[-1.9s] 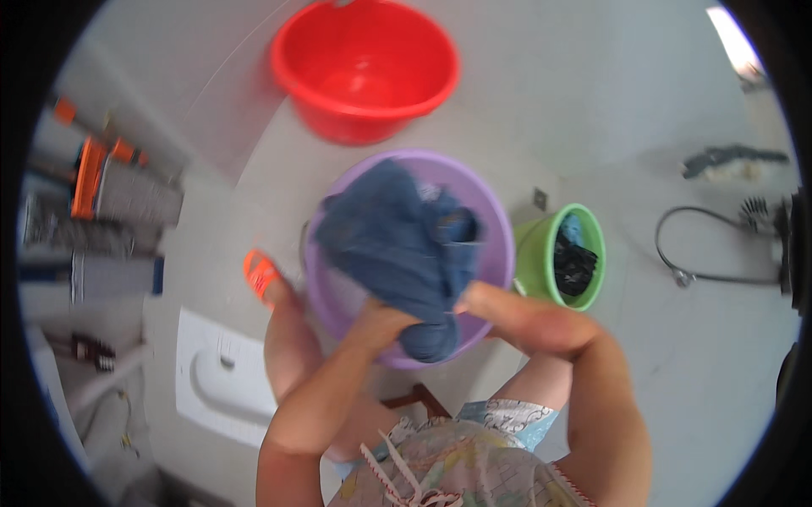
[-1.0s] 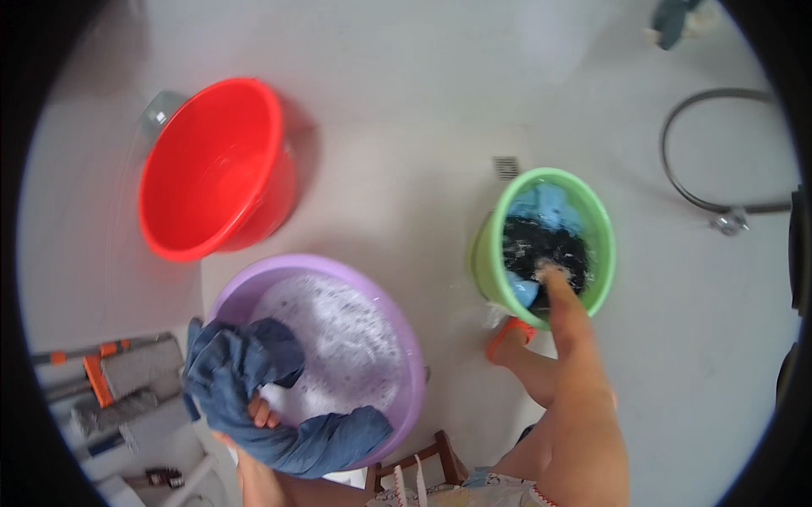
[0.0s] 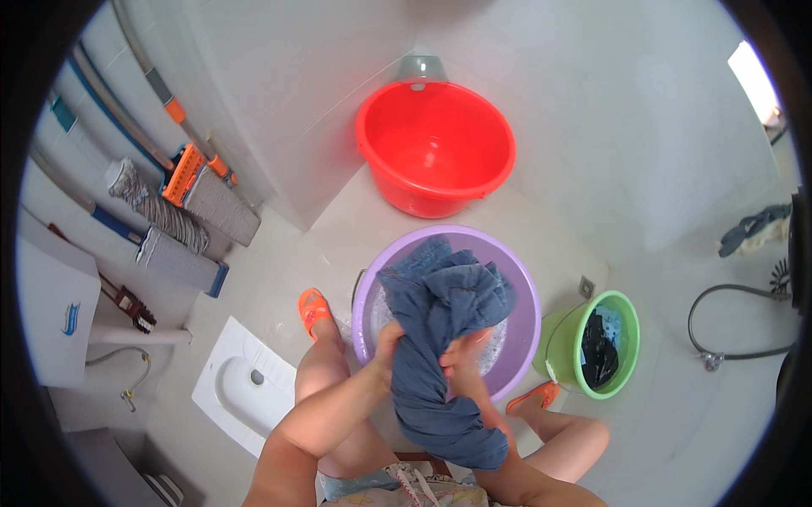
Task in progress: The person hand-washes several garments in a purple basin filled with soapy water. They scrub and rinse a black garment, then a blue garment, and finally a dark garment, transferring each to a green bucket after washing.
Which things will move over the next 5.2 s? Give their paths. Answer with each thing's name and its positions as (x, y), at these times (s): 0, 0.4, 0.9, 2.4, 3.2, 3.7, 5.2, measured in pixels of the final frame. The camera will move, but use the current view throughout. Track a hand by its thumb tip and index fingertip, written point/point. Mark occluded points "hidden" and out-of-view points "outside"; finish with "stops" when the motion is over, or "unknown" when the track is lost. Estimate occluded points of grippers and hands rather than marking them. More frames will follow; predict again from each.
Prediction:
blue denim garment: (434, 340) (474, 334) (491, 341) (497, 357) (527, 451) (535, 409) (477, 313)
left hand: (407, 314)/(452, 324) (487, 348)/(497, 346) (511, 358)/(516, 345) (531, 364)/(529, 361) (527, 377)/(538, 384) (525, 331)/(530, 372) (530, 401)/(543, 383)
right hand: (500, 315)/(456, 297) (486, 273)/(490, 248) (509, 284)/(510, 265) (476, 304)/(480, 300) (543, 438)/(549, 408) outside/(493, 501) (463, 257)/(474, 255)

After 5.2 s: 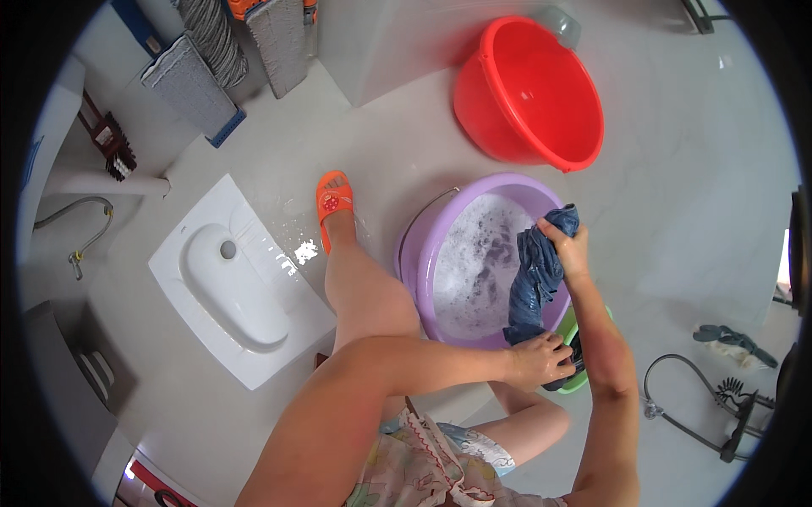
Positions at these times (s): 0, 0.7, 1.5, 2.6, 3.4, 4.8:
blue denim garment: (535, 279) (542, 282) (549, 307) (593, 360) (547, 322) (536, 287)
left hand: (546, 378)/(566, 367) (544, 272)/(546, 282) (520, 254)/(526, 273) (526, 204)/(559, 207) (522, 237)/(532, 201) (553, 382)/(568, 368)
right hand: (546, 221)/(551, 223) (563, 296)/(571, 269) (516, 446)/(528, 424) (632, 425)/(633, 395) (579, 358)/(568, 350) (553, 226)/(557, 233)

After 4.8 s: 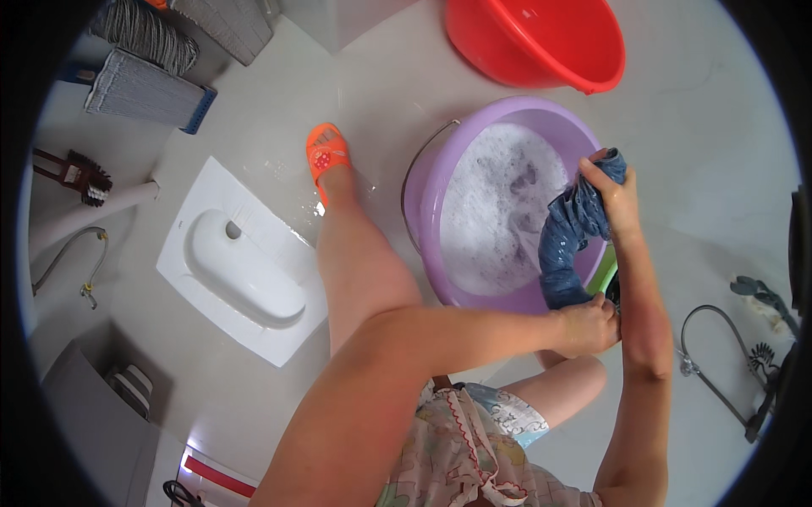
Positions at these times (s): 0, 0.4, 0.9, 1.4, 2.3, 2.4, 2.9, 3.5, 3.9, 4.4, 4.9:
blue denim garment: (568, 231) (556, 229) (619, 245) (646, 318) (595, 264) (602, 274) (611, 289) stops
black fabric bag with pink zipper: hidden hidden hidden (532, 450) (505, 445) (503, 444) (492, 441) (450, 422) (529, 450) outside (732, 398)
left hand: (590, 341)/(606, 325) (602, 313)/(615, 307) (575, 333)/(599, 328) (580, 312)/(592, 297) (584, 293)/(594, 274) (593, 297)/(603, 279) (593, 234)/(593, 210) (576, 247)/(581, 197) (553, 245)/(557, 195) (472, 189)/(460, 140) (471, 141)/(433, 91)
right hand: (584, 159)/(589, 166) (543, 165)/(559, 171) (661, 209)/(657, 218) (676, 338)/(665, 329) (573, 261)/(578, 257) (582, 269)/(587, 263) (446, 422)/(457, 425) (411, 407)/(414, 412) (488, 418)/(493, 413) (655, 462)/(663, 453) unknown

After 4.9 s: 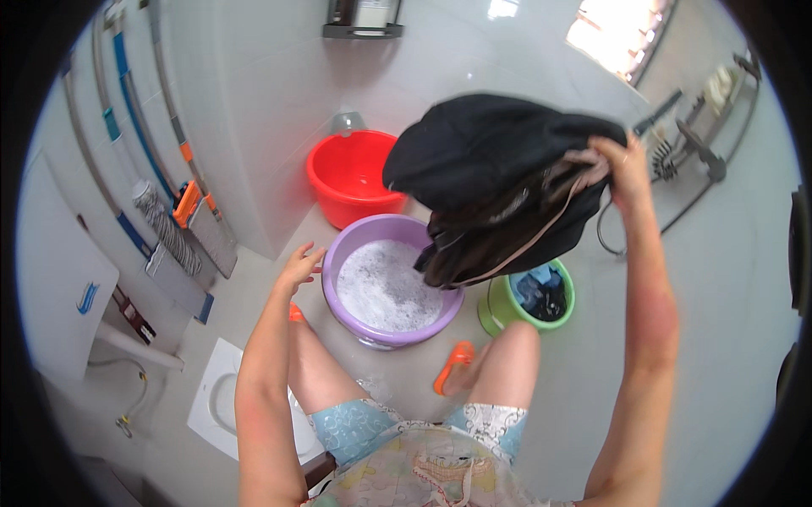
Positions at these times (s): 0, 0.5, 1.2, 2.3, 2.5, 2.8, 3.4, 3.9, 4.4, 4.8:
black fabric bag with pink zipper: (505, 188) (403, 255) (401, 262) (396, 299) (396, 283) (395, 234) (411, 244) (395, 263) (375, 274) (394, 285)
left hand: (322, 248)/(309, 243) (393, 307)/(388, 259) (396, 321)/(392, 301) (387, 331)/(383, 327) (387, 305)/(388, 302) (389, 218)/(390, 214) (384, 253)/(381, 228) (392, 323)/(383, 283) (384, 337)/(379, 336) (366, 311)/(364, 310)
right hand: (593, 142)/(591, 131) (422, 310)/(415, 267) (411, 326)/(411, 307) (409, 330)/(409, 321) (411, 294)/(413, 286) (425, 207)/(425, 199) (418, 223)/(428, 211) (404, 330)/(406, 294) (404, 335)/(408, 324) (407, 306)/(411, 301)

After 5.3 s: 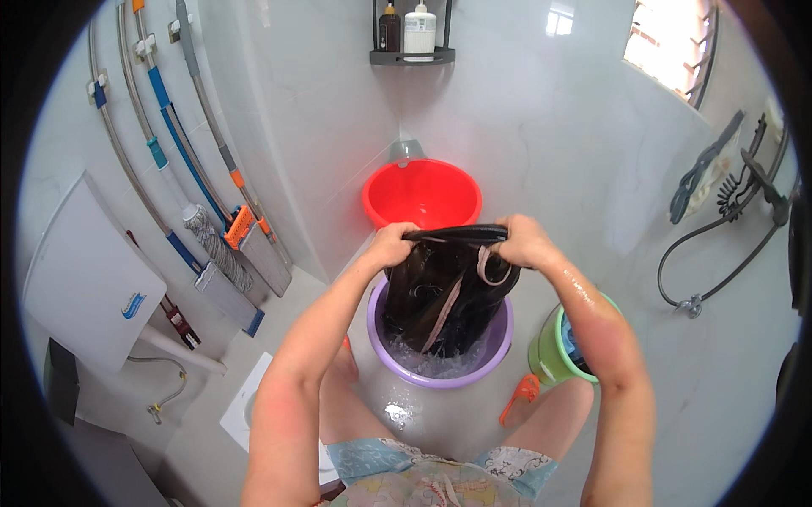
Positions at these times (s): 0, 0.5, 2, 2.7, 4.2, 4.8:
black fabric bag with pink zipper: (444, 286) (456, 268) (439, 339) (444, 323) (427, 318) (411, 305)
left hand: (411, 244)/(419, 238) (424, 287)/(417, 241) (432, 361)/(431, 347) (432, 365)/(433, 346) (394, 277)/(415, 279) (372, 244)/(391, 243)
right hand: (492, 246)/(490, 234) (491, 173)/(493, 172) (446, 370)/(452, 357) (475, 350)/(470, 342) (466, 314)/(469, 308) (425, 343)/(433, 343)

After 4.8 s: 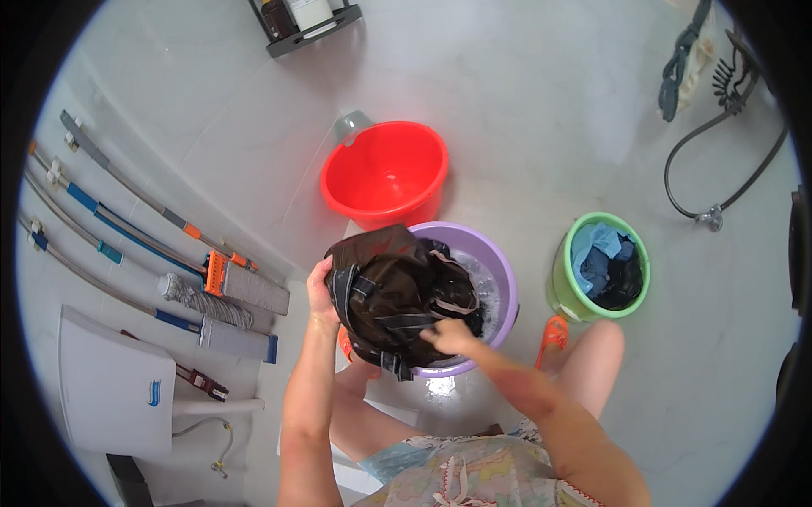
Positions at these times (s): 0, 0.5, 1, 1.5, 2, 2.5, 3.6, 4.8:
black fabric bag with pink zipper: (396, 299) (417, 284) (442, 291) (447, 300) (452, 318) (449, 282) (443, 199) (425, 319)
left hand: (326, 256)/(346, 247) (335, 312)/(342, 308) (451, 343)/(432, 291) (436, 335)/(429, 334) (446, 312)/(432, 299) (432, 337)/(401, 296) (356, 255)/(311, 261) (430, 340)/(419, 297)
right hand: (427, 329)/(437, 323) (478, 195)/(465, 187) (474, 324)/(466, 291) (477, 332)/(471, 319) (463, 324)/(468, 318) (456, 209)/(465, 215) (615, 48)/(586, 54) (474, 326)/(453, 308)

